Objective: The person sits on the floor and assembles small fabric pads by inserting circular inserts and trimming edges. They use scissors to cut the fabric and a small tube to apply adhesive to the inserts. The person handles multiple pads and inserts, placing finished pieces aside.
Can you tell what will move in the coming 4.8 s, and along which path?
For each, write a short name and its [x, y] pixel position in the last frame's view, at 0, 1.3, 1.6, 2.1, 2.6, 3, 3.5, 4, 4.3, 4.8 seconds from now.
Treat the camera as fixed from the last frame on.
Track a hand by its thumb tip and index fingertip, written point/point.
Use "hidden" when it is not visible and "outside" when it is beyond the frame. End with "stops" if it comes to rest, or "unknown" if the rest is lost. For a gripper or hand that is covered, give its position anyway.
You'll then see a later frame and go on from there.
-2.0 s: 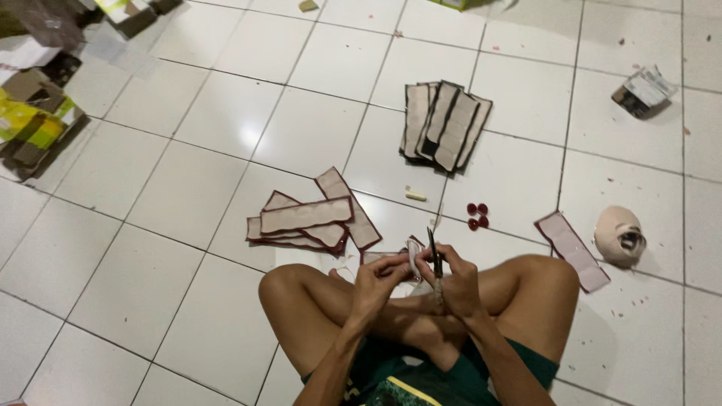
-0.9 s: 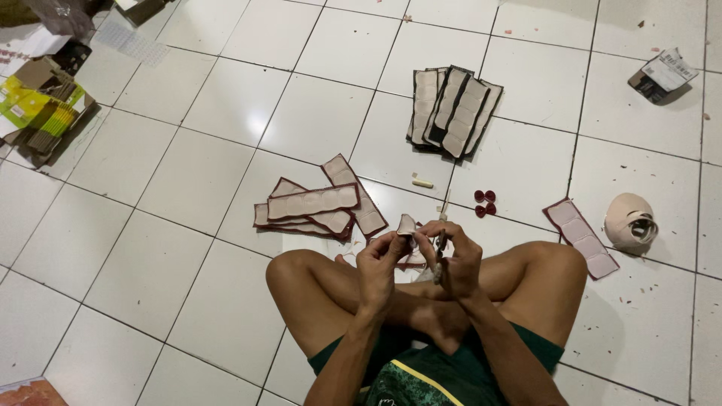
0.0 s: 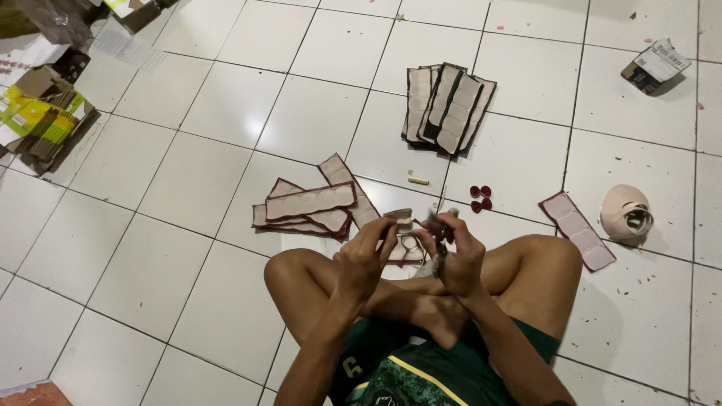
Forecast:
black-handled scissors: [439, 250] [415, 267] [430, 264] [406, 250] [411, 258] [403, 252] [406, 241] [393, 212] [395, 215] [410, 194]
small round fabric pad: [397, 218] [379, 211] [373, 206] [387, 215] [408, 210] [377, 219] [367, 213] stops
left hand: [394, 230]/[388, 221] [378, 224]/[373, 215] [367, 216]/[356, 202] [380, 225]/[378, 213] [404, 221]/[401, 213] [382, 221]/[377, 222] [368, 210]/[368, 212] stops
right hand: [421, 236]/[430, 219] [406, 271]/[412, 285] [418, 268]/[422, 273] [403, 253]/[406, 241] [415, 212]/[413, 207] [402, 228]/[401, 224] [420, 257]/[420, 232] [397, 226]/[404, 202] [397, 229]/[408, 207] [407, 203]/[423, 183]

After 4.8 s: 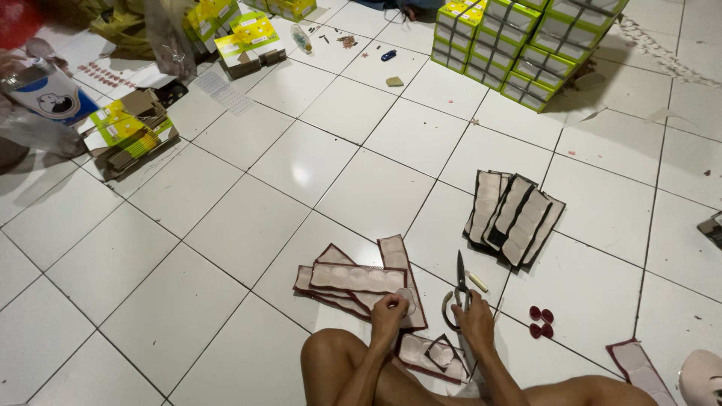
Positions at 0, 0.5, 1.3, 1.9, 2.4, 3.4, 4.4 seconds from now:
black-handled scissors: [460, 295] [470, 281] [468, 280] [466, 284] [562, 277] [570, 261] [570, 261]
red-handled scissors: hidden hidden hidden hidden hidden [367, 128] [411, 210]
small round fabric pad: [405, 301] [404, 302] [403, 301] [403, 300] [396, 307] [377, 259] [387, 255]
left hand: [407, 298]/[407, 301] [407, 299]/[407, 304] [406, 299]/[406, 304] [406, 296]/[406, 300] [399, 305]/[396, 306] [381, 260]/[379, 262] [392, 254]/[388, 253]
right hand: [451, 302]/[471, 284] [458, 287]/[481, 271] [456, 287]/[476, 273] [456, 292]/[473, 269] [558, 280]/[576, 264] [389, 196]/[390, 177] [386, 211]/[389, 204]

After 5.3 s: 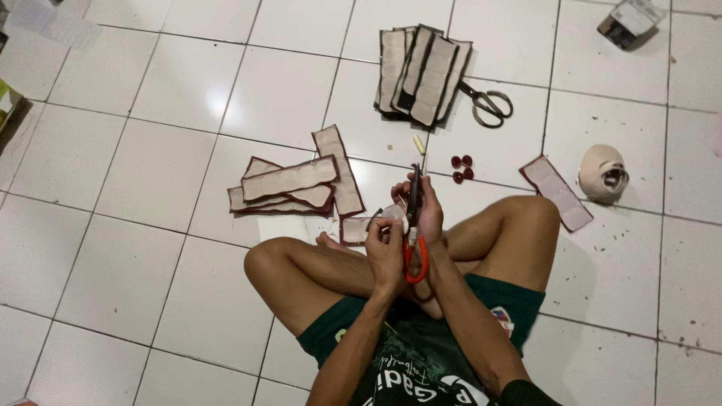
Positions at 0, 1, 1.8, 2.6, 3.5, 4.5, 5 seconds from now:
red-handled scissors: [414, 231] [442, 274] [435, 278] [438, 279] [447, 279] stops
small round fabric pad: [394, 218] [400, 224] [411, 237] [416, 233] [419, 231] [425, 219] [428, 208]
left hand: [397, 223]/[396, 225] [397, 230]/[386, 219] [413, 241]/[412, 238] [418, 242]/[405, 231] [410, 230]/[409, 218] [421, 217]/[406, 193] [421, 218]/[405, 188]
right hand: [429, 175]/[409, 175] [435, 279]/[437, 262] [424, 245]/[421, 236] [420, 237]/[427, 231] [427, 234]/[421, 226] [426, 223]/[431, 214] [433, 213]/[434, 206]

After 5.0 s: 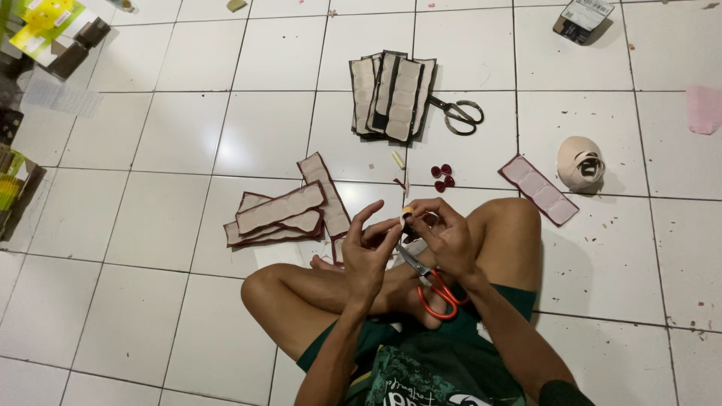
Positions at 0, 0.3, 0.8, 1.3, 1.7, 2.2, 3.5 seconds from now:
small round fabric pad: [406, 219] [402, 231] [407, 239] [400, 227] [411, 219] [399, 226] [403, 215]
left hand: [399, 229]/[382, 202] [400, 237]/[385, 210] [404, 248]/[387, 214] [393, 230]/[384, 217] [398, 226]/[382, 197] stops
right hand: [412, 223]/[413, 216] [407, 229]/[406, 226] [411, 238]/[411, 235] [401, 230]/[399, 219] [419, 216]/[411, 207] [409, 226]/[408, 218] [407, 213]/[403, 204]

